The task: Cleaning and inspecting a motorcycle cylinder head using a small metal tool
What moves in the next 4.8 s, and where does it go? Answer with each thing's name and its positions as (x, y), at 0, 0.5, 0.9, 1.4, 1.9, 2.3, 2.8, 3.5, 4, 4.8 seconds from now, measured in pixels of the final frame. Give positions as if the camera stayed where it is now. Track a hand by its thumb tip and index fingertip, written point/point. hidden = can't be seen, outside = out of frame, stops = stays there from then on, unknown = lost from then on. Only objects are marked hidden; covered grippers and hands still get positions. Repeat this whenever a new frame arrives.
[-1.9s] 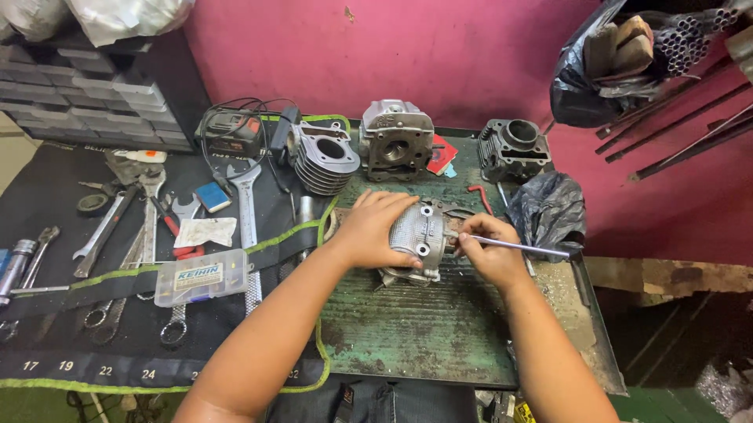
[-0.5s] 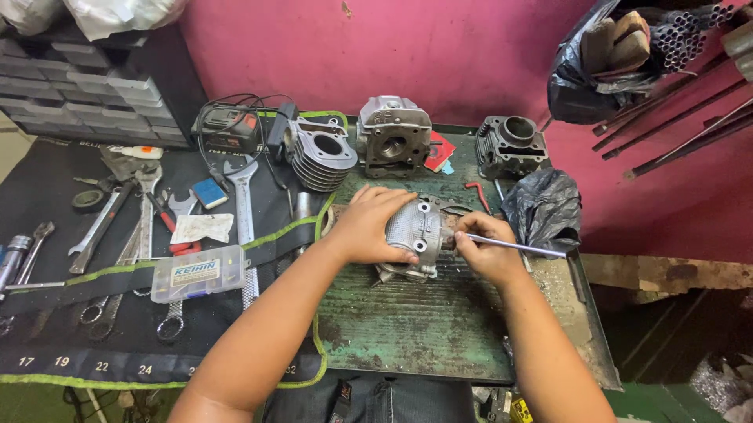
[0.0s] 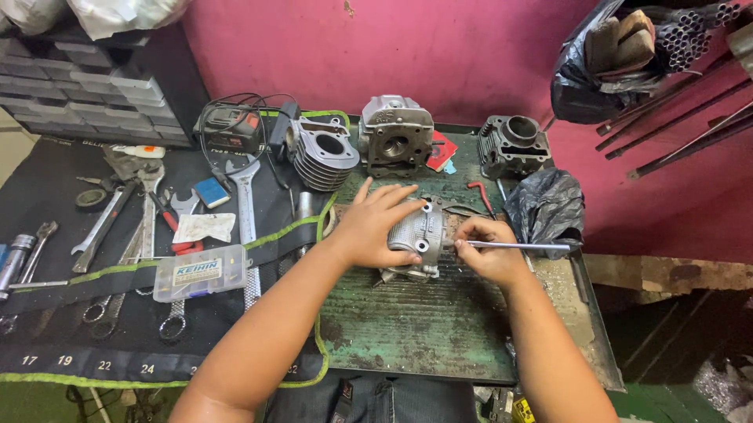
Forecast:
left hand: (418, 265)/(423, 203) (416, 274)/(432, 214) (415, 273)/(431, 214) (415, 274)/(432, 214) (415, 273)/(432, 213) (416, 285)/(432, 212) (416, 279)/(430, 213) stops

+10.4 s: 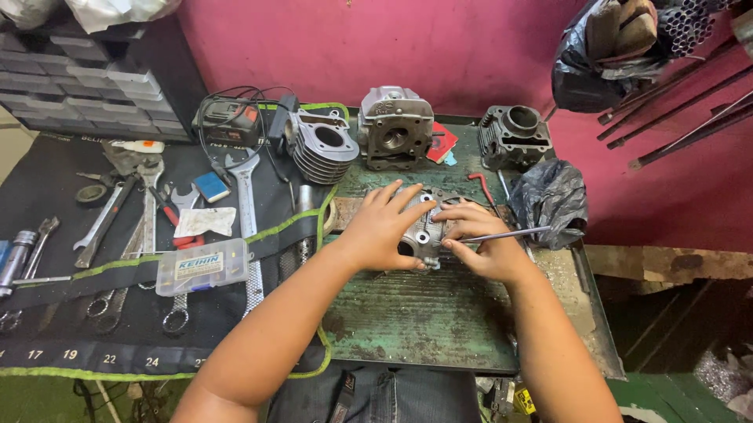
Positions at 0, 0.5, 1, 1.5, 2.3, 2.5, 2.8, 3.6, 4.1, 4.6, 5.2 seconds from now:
thin metal rod tool: (495, 235) (488, 240) (487, 241) (491, 241) (481, 242) (492, 237) (504, 235) (483, 242) (492, 240) stops

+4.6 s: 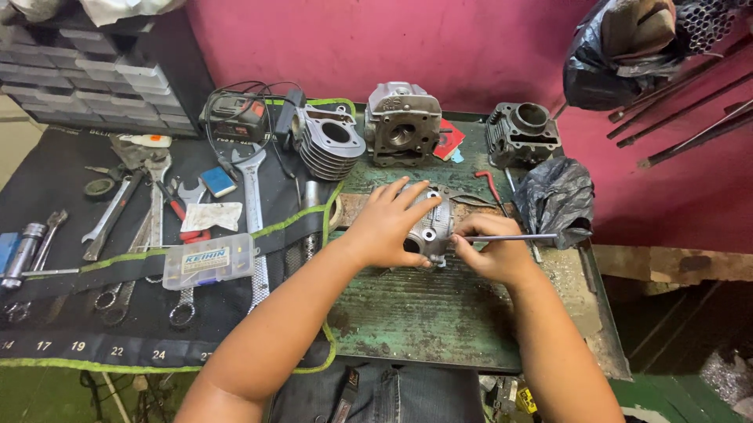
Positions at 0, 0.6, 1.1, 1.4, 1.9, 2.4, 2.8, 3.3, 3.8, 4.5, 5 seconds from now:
thin metal rod tool: (500, 237) (500, 239) (498, 241) (502, 236) (506, 235) (505, 234) (501, 234) (492, 236) (481, 247) (490, 240) (498, 238)
left hand: (423, 264)/(436, 200) (424, 264)/(437, 201) (424, 264)/(437, 200) (424, 264)/(437, 200) (425, 263)/(438, 199) (424, 265)/(438, 200) (424, 264)/(437, 200) (423, 259)/(429, 188) (422, 256)/(423, 184) stops
right hand: (452, 235)/(457, 241) (447, 240)/(454, 244) (443, 243)/(449, 246) (450, 237)/(457, 240) (453, 233)/(460, 237) (453, 234)/(460, 237) (452, 235)/(457, 237) (445, 233)/(446, 234) (429, 239)/(426, 233) (436, 235)/(435, 234) (444, 233)/(443, 235)

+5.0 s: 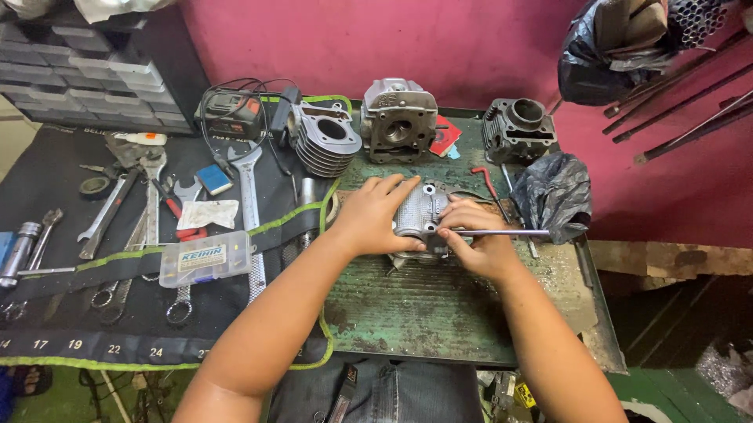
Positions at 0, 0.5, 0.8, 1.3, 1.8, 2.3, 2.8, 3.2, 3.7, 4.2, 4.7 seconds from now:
thin metal rod tool: (493, 233) (493, 234) (490, 238) (491, 238) (478, 245) (477, 245) (471, 249) (491, 238) (504, 236) (489, 241) (483, 239)
left hand: (420, 250)/(418, 177) (422, 251)/(419, 177) (421, 252)/(418, 178) (421, 250)/(418, 178) (419, 248)/(417, 178) (420, 247)/(417, 179) (420, 246)/(417, 178) (413, 245)/(417, 179) (426, 220)/(398, 173) (420, 214)/(394, 180) (419, 212)/(393, 181)
right hand: (439, 229)/(438, 231) (440, 230)/(438, 234) (439, 234)/(436, 236) (439, 234)/(438, 235) (433, 253)/(434, 254) (433, 250)/(433, 249) (432, 252)/(432, 250) (440, 236)/(443, 239) (458, 214)/(451, 216) (435, 233)/(437, 235) (431, 234)/(436, 242)

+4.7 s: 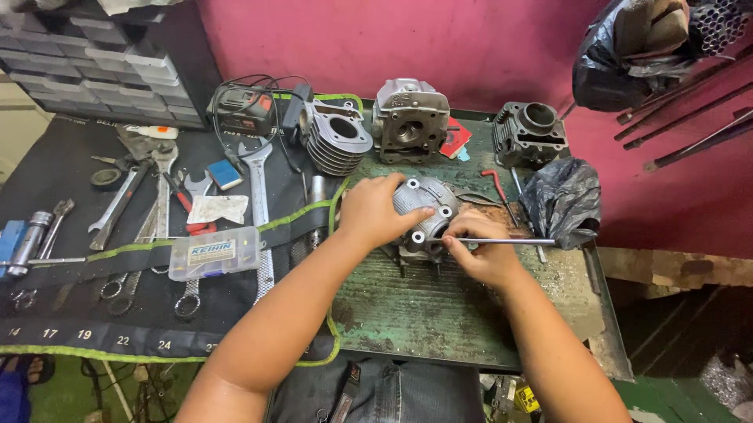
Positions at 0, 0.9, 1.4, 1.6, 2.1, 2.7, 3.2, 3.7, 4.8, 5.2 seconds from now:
thin metal rod tool: (495, 241) (492, 234) (492, 234) (495, 231) (503, 231) (496, 231) (497, 231) (506, 222) (508, 216) (514, 207)
left hand: (430, 212)/(404, 181) (430, 212)/(411, 180) (429, 211)/(410, 181) (429, 211)/(411, 181) (428, 210)/(409, 181) (421, 204)/(416, 176) (423, 202)/(411, 177) (419, 205)/(397, 183) (402, 191)/(395, 174) (415, 200)/(403, 180)
right hand: (443, 234)/(447, 242) (438, 229)/(441, 234) (439, 228)/(441, 235) (443, 223)/(443, 228) (450, 225)/(446, 230) (441, 229)/(442, 230) (443, 228)/(445, 231) (456, 214)/(455, 219) (468, 205)/(459, 210) (479, 197)/(466, 204)

